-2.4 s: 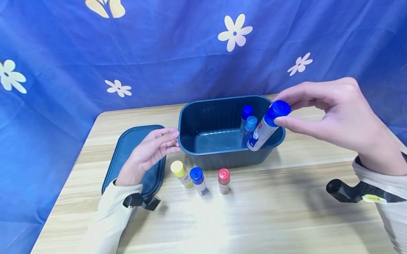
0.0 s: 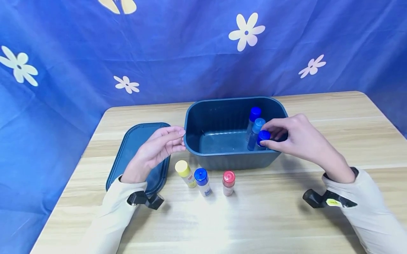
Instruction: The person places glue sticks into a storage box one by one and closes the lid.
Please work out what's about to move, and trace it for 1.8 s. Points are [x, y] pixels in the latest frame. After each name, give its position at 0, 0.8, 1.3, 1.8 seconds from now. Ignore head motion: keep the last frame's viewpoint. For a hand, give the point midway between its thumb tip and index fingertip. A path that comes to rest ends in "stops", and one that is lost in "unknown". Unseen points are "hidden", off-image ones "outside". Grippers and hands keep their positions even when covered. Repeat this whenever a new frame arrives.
left hand: [174, 134] [174, 135] [173, 137] [155, 153]
right hand: [252, 140] [253, 139] [274, 124] [282, 119]

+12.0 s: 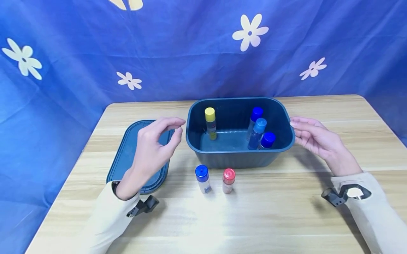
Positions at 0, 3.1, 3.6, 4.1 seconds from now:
left hand: [171, 126] [196, 178] [197, 181] [188, 171]

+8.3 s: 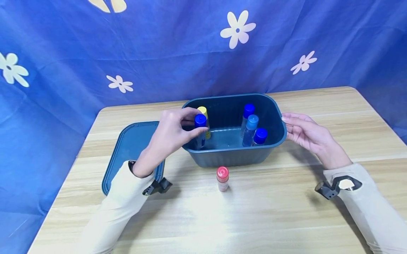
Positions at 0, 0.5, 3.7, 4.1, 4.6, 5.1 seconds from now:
glue stick with blue cap: [201, 131] [204, 135] [210, 134] stops
left hand: [195, 124] [198, 129] [209, 166] [217, 177] stops

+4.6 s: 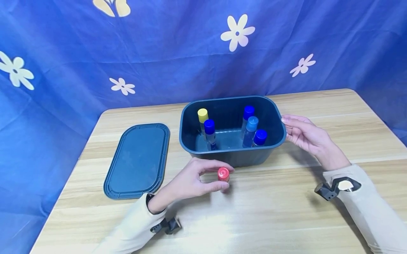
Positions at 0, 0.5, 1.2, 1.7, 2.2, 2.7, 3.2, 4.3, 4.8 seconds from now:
glue stick with red cap: [224, 180] [223, 180] [221, 179] [220, 174] [220, 169] [210, 154] [208, 149] [204, 138] [202, 131]
left hand: [220, 179] [218, 178] [216, 176] [215, 171] [215, 166] [206, 149] [204, 143] [196, 126] [194, 118]

